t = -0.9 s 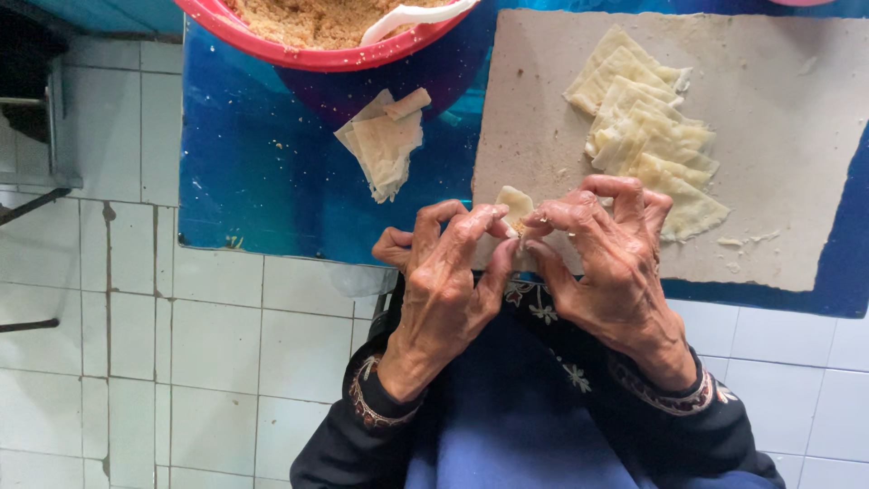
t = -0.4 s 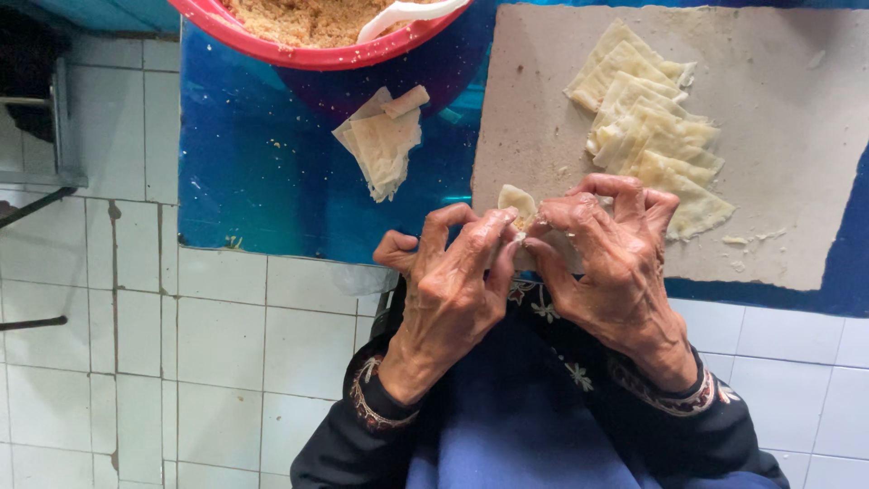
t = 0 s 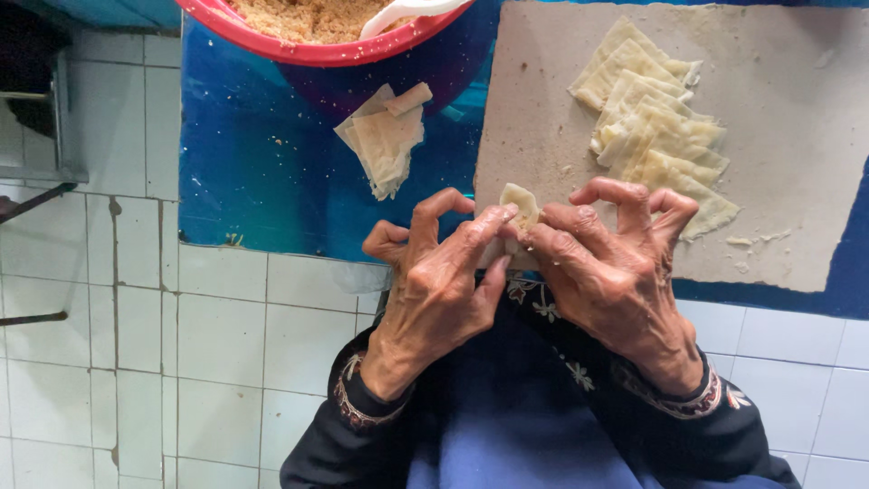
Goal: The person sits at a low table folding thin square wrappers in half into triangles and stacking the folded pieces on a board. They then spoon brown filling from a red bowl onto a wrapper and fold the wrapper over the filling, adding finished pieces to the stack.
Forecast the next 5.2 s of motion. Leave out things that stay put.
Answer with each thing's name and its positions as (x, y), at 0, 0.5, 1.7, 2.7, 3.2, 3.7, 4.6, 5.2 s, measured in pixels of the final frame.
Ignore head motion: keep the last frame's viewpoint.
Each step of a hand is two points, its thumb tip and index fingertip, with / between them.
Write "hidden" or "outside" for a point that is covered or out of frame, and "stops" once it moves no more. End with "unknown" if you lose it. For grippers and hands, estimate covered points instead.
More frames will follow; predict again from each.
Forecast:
small pale wrapper with filling: (519, 215) (519, 209) (519, 211) (522, 208) (521, 206) (519, 202) (518, 197) (524, 196)
left hand: (502, 257)/(513, 218) (505, 238)/(505, 224) (507, 233)/(510, 211) (509, 234)/(514, 219) (506, 238)/(509, 219) (502, 225)/(502, 213) (505, 224)/(509, 204) (481, 219)/(500, 189)
right hand: (540, 252)/(525, 229) (539, 252)/(527, 226) (534, 232)/(532, 205) (546, 229)/(542, 206) (543, 243)/(528, 214) (537, 231)/(524, 206) (545, 209)/(535, 193) (545, 200)/(533, 190)

